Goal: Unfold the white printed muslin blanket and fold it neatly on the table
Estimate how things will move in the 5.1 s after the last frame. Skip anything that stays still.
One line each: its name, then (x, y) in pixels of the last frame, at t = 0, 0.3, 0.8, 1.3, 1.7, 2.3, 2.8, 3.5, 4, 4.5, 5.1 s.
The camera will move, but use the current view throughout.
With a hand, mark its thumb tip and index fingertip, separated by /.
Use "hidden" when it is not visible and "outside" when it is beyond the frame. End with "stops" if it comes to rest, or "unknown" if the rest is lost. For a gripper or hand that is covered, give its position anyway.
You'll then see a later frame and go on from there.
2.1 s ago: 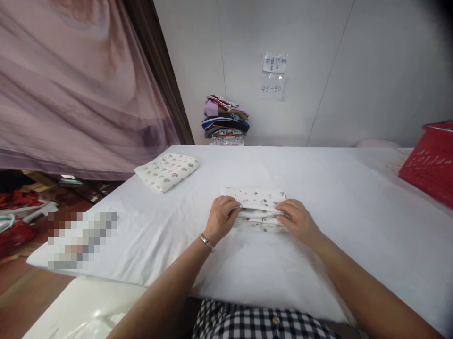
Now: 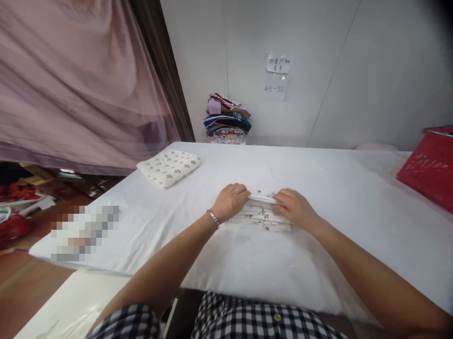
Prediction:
left hand: (249, 195)/(249, 195) (246, 202)/(247, 204) (241, 218)/(247, 212) (240, 210)/(242, 207) (238, 220)/(242, 213) (237, 219)/(241, 219) (246, 205)/(247, 201) (253, 200)/(246, 189) (264, 202)/(261, 194) (282, 196)/(278, 202) (286, 218)/(288, 209)
right hand: (273, 201)/(272, 200) (276, 202)/(272, 205) (274, 228)/(270, 218) (276, 212)/(272, 212) (277, 225)/(271, 217) (255, 213)/(252, 198) (247, 212)/(252, 196) (296, 194)/(291, 189) (293, 201)/(293, 206) (294, 204)/(294, 210) (293, 208)/(300, 214)

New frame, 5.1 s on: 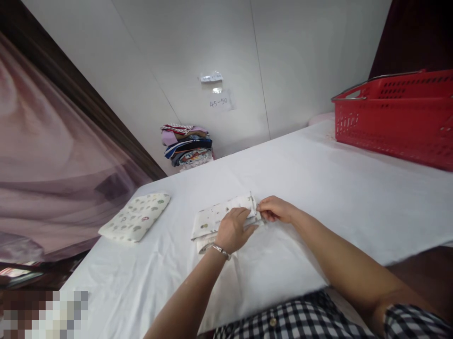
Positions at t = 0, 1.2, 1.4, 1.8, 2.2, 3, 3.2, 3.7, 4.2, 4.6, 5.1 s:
left hand: (253, 223)/(253, 213) (255, 225)/(253, 213) (253, 226)/(255, 215) (231, 230)/(229, 216) (192, 243)/(203, 231) (197, 250)/(196, 251) (196, 249)/(196, 250) (186, 236)/(183, 223) (209, 250)/(213, 240) (209, 250)/(214, 240) (216, 221)/(214, 212)
right hand: (256, 210)/(263, 213) (258, 216)/(263, 219) (255, 212)/(262, 220) (255, 214)/(264, 221) (256, 215)/(265, 221) (254, 220)/(264, 224) (254, 219)/(265, 224) (253, 219)/(264, 223) (256, 220)/(267, 224) (215, 216)/(213, 197) (219, 229)/(221, 211)

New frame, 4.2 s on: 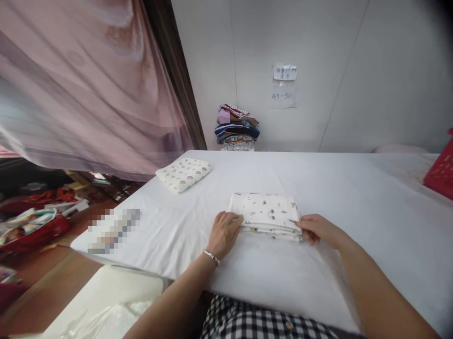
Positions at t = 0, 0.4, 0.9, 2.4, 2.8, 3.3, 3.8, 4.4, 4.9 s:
white printed muslin blanket: (265, 215) (262, 216) (263, 214) (262, 214) (267, 177) (269, 215) (271, 217) (284, 227) (272, 220)
left hand: (240, 227)/(245, 221) (240, 227)/(246, 220) (256, 205)/(253, 196) (242, 203)/(243, 199) (238, 191)/(241, 180) (239, 218)/(247, 216) (247, 195)/(234, 192) (245, 243)/(251, 227) (243, 202)/(233, 199)
right hand: (295, 223)/(304, 232) (262, 200)/(264, 183) (253, 214)/(258, 199) (289, 205)/(285, 196) (300, 191)/(296, 179) (314, 225)/(303, 219) (293, 195)/(290, 195) (326, 259)/(319, 230) (290, 197)/(287, 195)

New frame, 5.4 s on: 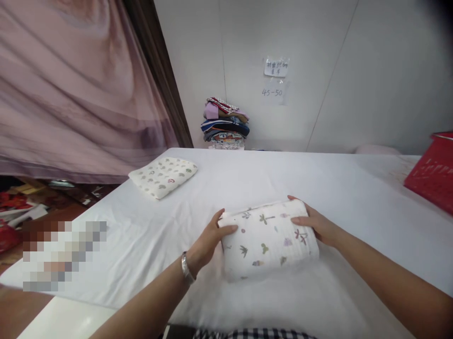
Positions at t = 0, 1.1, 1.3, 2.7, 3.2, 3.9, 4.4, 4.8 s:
white printed muslin blanket: (268, 239) (260, 231) (259, 230) (258, 236) stops
left hand: (236, 224)/(229, 210) (237, 247)/(236, 221) (240, 236)/(241, 229) (238, 247)/(242, 244) (238, 264)/(242, 246) (232, 254)/(240, 248) (231, 257)/(243, 245) (232, 259)/(245, 250)
right hand: (293, 218)/(289, 198) (291, 232)/(283, 218) (284, 230)/(277, 223) (293, 244)/(287, 242) (293, 264)/(284, 249) (296, 256)/(286, 252) (296, 262)/(285, 253) (296, 262)/(285, 243)

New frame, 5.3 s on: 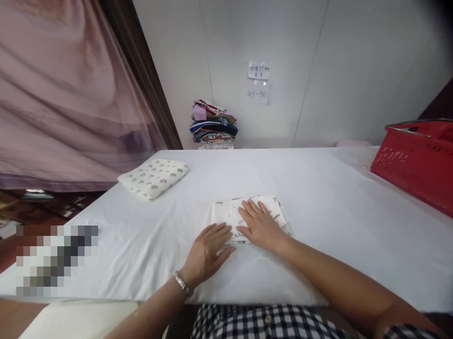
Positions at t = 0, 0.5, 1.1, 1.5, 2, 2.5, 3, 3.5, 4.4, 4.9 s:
white printed muslin blanket: (249, 219) (251, 220) (250, 218) (250, 219) (243, 211) (244, 212) (241, 212) (242, 212) (232, 211) (241, 200)
left hand: (230, 243)/(235, 232) (245, 223)/(241, 206) (225, 213)/(216, 204) (221, 214)/(220, 215) (214, 205)/(207, 200) (217, 221)/(220, 213) (214, 219)/(218, 214) (212, 223)/(214, 209) (208, 212)/(205, 199) (216, 215)/(216, 210)
right hand: (239, 227)/(238, 209) (258, 222)/(257, 205) (280, 210)/(278, 199) (280, 203)/(276, 210) (274, 202)/(273, 194) (280, 212)/(268, 207) (278, 211)/(267, 209) (274, 223)/(264, 208) (244, 212)/(234, 190) (248, 169)/(239, 152)

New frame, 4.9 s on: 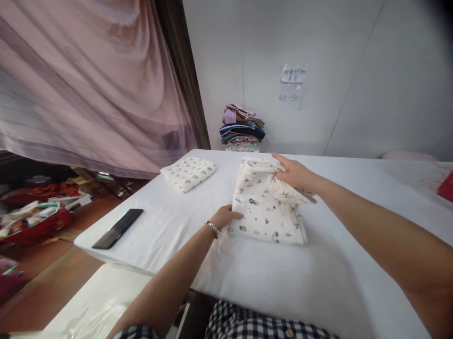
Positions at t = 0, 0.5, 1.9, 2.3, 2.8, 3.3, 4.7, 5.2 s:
white printed muslin blanket: (268, 204) (260, 179) (263, 217) (264, 218) (265, 218) (263, 220) (263, 222) (255, 202)
left hand: (241, 215)/(240, 210) (220, 177)/(222, 171) (248, 238)/(234, 227) (247, 240)/(235, 241) (244, 240)/(235, 245) (245, 244)/(238, 254) (244, 243)/(238, 257) (218, 150)/(225, 152)
right hand: (279, 174)/(271, 155) (279, 196)/(265, 194) (298, 219)/(299, 224) (298, 216)/(299, 214) (300, 215)/(297, 208) (299, 234)/(303, 232) (297, 222)/(293, 228) (272, 143)/(266, 146)

